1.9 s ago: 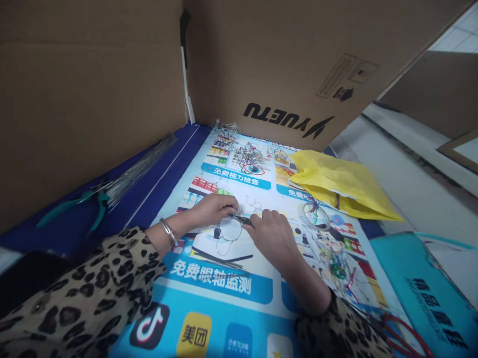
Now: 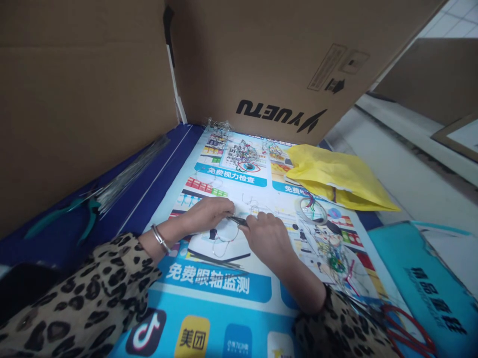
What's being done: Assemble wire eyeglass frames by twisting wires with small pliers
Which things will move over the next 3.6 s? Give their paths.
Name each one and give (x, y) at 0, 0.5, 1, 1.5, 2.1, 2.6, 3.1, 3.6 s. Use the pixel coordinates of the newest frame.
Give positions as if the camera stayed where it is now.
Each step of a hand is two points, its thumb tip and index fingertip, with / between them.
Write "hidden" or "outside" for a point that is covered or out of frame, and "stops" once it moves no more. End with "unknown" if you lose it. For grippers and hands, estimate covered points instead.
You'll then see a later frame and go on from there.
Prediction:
small dark pliers: (241, 222) (242, 223) (243, 224) (242, 224) (247, 224) (243, 228) (250, 223) (223, 259)
right hand: (242, 227)/(252, 226) (245, 227)/(253, 225) (246, 228)/(254, 227) (244, 229)/(252, 228) (245, 229)/(255, 227) (238, 236)/(252, 231) (252, 226)/(257, 225) (231, 263)/(227, 245)

